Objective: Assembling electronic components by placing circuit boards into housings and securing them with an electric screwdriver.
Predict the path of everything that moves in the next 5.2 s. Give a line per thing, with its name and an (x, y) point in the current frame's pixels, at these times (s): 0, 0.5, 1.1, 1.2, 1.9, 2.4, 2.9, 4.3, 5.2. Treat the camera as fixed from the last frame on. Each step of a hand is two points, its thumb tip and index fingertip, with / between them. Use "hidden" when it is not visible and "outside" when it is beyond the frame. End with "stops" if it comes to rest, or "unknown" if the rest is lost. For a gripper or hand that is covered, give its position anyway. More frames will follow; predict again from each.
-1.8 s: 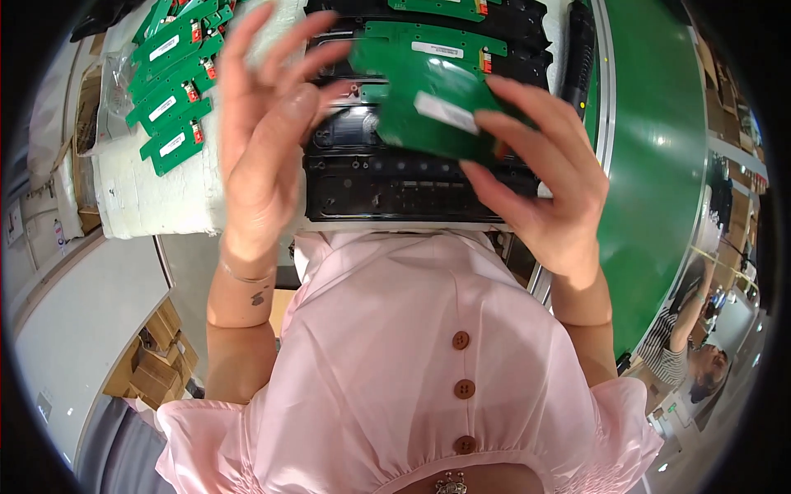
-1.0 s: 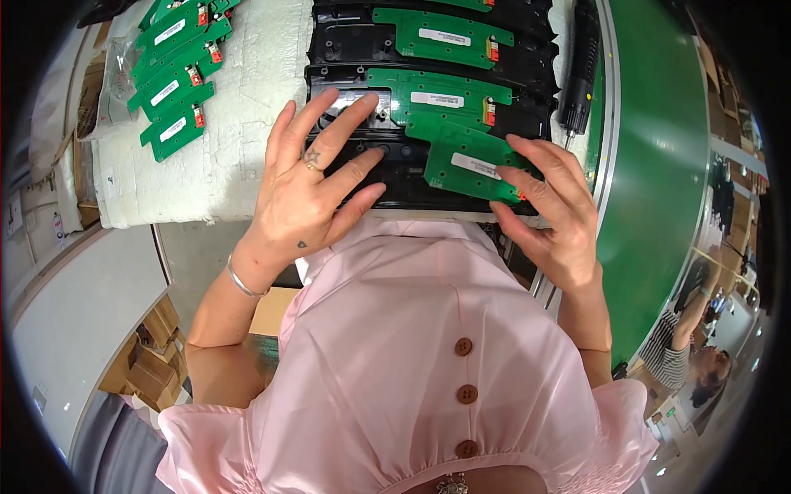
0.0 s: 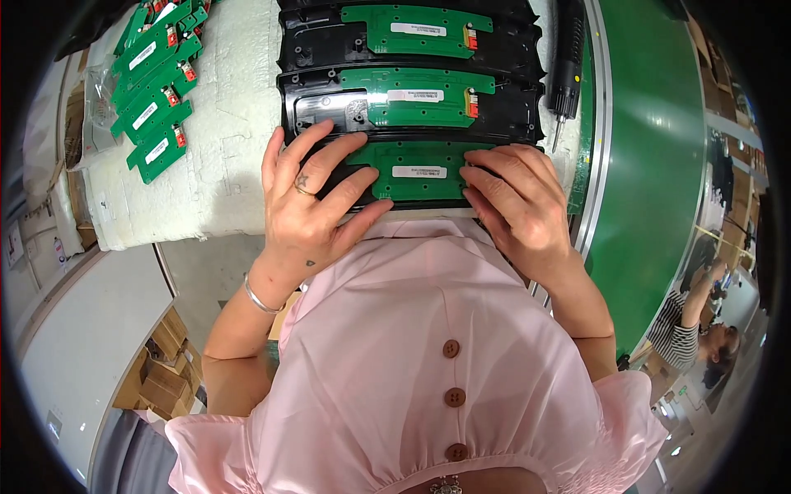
black electric screwdriver: (567, 52) (567, 52) (567, 52) (567, 52) (574, 56) (638, 50) (597, 19) (709, 166) hidden
handful of small black screws: hidden hidden hidden hidden (77, 112) (109, 53) (365, 31) hidden (433, 61)
left hand: (377, 205)/(368, 176) (381, 198)/(371, 171) (76, 100)/(78, 96) (93, 93)/(95, 89) (73, 93)/(77, 108) (103, 30)/(97, 43) outside/(397, 2) (387, 7)/(409, 12) (443, 18)/(472, 27)
right hand: (480, 193)/(475, 173) (481, 189)/(478, 168) (567, 103)/(564, 83) (560, 95)/(556, 74) (559, 36)/(601, 18) (633, 28)/(655, 22) (587, 21)/outside unknown

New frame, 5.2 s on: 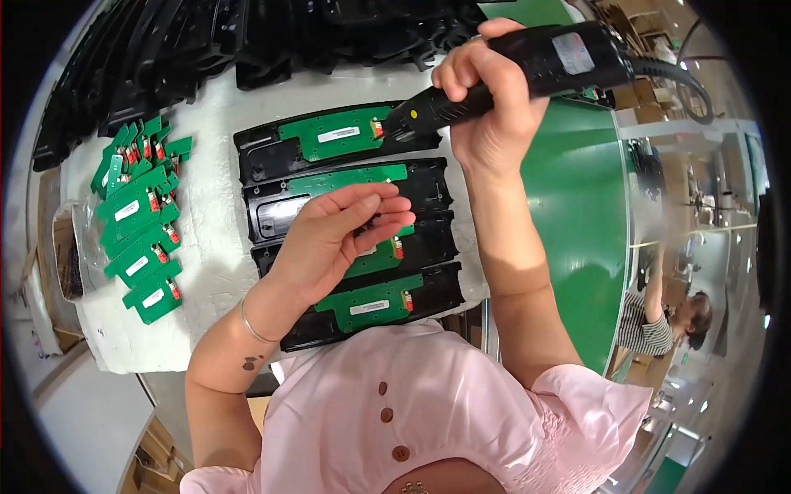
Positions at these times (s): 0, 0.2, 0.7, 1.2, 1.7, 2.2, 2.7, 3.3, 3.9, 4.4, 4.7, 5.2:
black electric screwdriver: (513, 72) (473, 53) (450, 49) (486, 86) (461, 127) (423, 54) (403, 46) (465, 129) (396, 49) (346, 47) (365, 87) (320, 93)
handful of small black screws: (365, 226) (353, 218) (348, 213) (340, 205) (358, 205) (360, 219) (343, 208) (332, 202) (345, 218) (302, 196) (301, 202) (316, 209)
left hand: (367, 192)/(389, 185) (362, 182)/(381, 183) (361, 182)/(374, 172) (343, 170)/(360, 165) (342, 162)/(376, 169) (365, 179)/(385, 186) (355, 173)/(369, 166) (329, 159)/(350, 156) (339, 179)/(373, 178) (322, 176)/(335, 167) (295, 165)/(311, 156) (306, 161)/(348, 164)
right hand: (487, 50)/(486, 24) (438, 44)/(440, 19) (412, 51)/(426, 25) (505, 82)/(487, 25) (502, 151)/(527, 42) (396, 53)/(389, 23) (377, 57)/(367, 32) (596, 176)/(596, 60) (349, 39)/(358, 11) (316, 67)/(309, 43) (425, 93)/outside (376, 83)/outside

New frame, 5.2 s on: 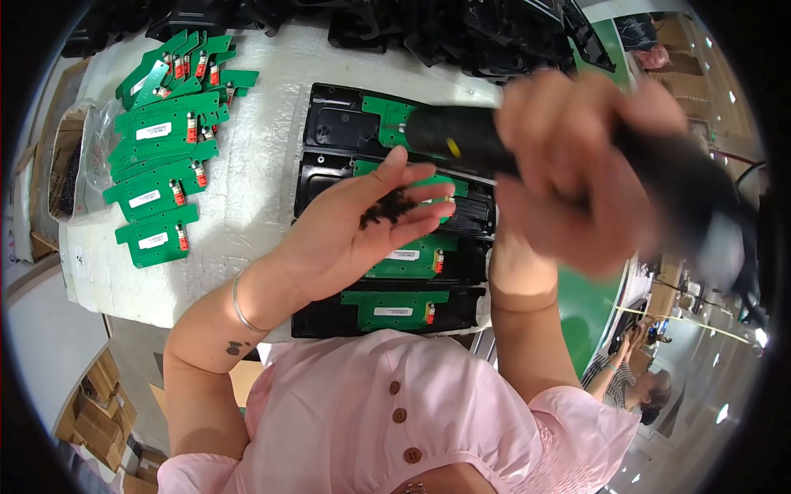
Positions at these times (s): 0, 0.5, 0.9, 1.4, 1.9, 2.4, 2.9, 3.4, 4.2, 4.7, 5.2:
black electric screwdriver: (581, 161) (499, 23) (462, 6) (604, 174) (557, 53) (533, 35) (597, 138) (596, 214) (533, 65) (538, 120) (497, 140)
handful of small black screws: (387, 209) (399, 217) (385, 204) (366, 177) (392, 210) (375, 187) (357, 176) (365, 194) (340, 161) (312, 137) (324, 147)
left hand: (396, 155)/(434, 174) (413, 181)/(437, 192) (405, 165)/(422, 171) (362, 133)/(386, 133) (393, 166)/(426, 170) (407, 180)/(416, 185) (360, 128)/(376, 133) (365, 141)/(383, 156) (343, 112)/(373, 116) (312, 89)/(338, 97) (325, 102)/(359, 100)
right hand: (613, 178)/(635, 85) outside outside (688, 242)/(732, 159) (543, 23)/outside (510, 11)/(510, 7) (667, 148)/(676, 77) (672, 315)/(731, 226) (516, 37)/(517, 19) (532, 68)/(528, 32) (483, 139)/(463, 74)

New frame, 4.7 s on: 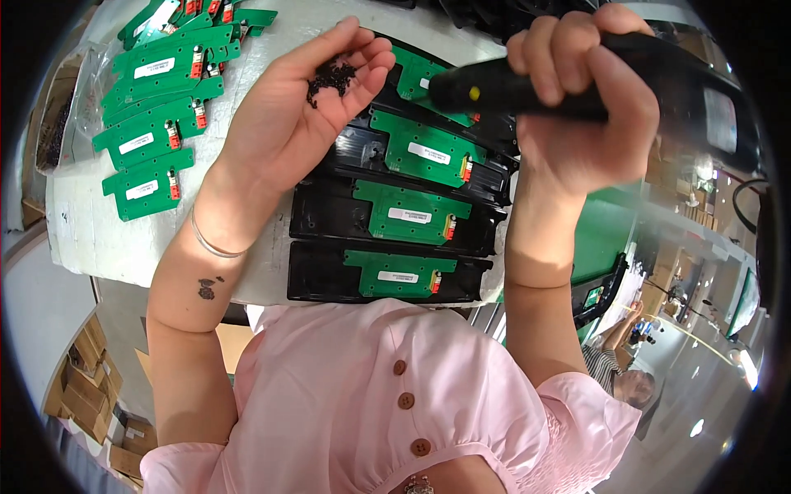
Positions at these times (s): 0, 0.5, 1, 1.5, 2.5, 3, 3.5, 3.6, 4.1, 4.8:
black electric screwdriver: (593, 86) (553, 97) (665, 206) (663, 233) (610, 60) (602, 39) (660, 237) (657, 241) (633, 100) (610, 66)
handful of small black screws: (331, 79) (343, 92) (395, 148) (399, 156) (401, 159) (401, 152) (403, 170) (409, 168) (420, 186) (407, 162)
left hand: (338, 29)/(366, 41) (350, 44)/(386, 48) (411, 91)/(442, 109) (412, 105)/(435, 117) (438, 153)/(447, 157) (431, 146)/(442, 142) (411, 124)/(431, 128) (414, 123)/(435, 130) (435, 142)/(463, 162) (435, 156)/(450, 157)
right hand: (599, 34)/(589, 4) (538, 94)/(525, 25) (704, 290)/(749, 219) (704, 326)/(746, 279) (594, 32)/(596, 19) (600, 35)/(599, 25) (696, 318)/(733, 275) (692, 329)/(730, 285) (622, 75)/(629, 54) (579, 40)/(580, 34)

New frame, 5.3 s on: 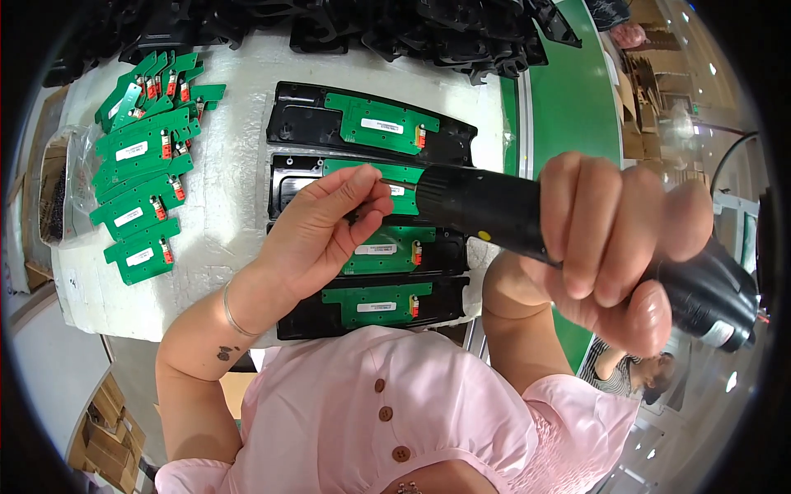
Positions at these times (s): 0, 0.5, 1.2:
black electric screwdriver: (587, 235) (578, 116) (555, 87)
handful of small black screws: (353, 215) (380, 233) (361, 215)
left hand: (357, 173)/(375, 176) (388, 197)/(418, 194) (389, 204)/(400, 199)
right hand: (637, 298)/(674, 259) (578, 93)/(586, 68) (536, 64)/(539, 57)

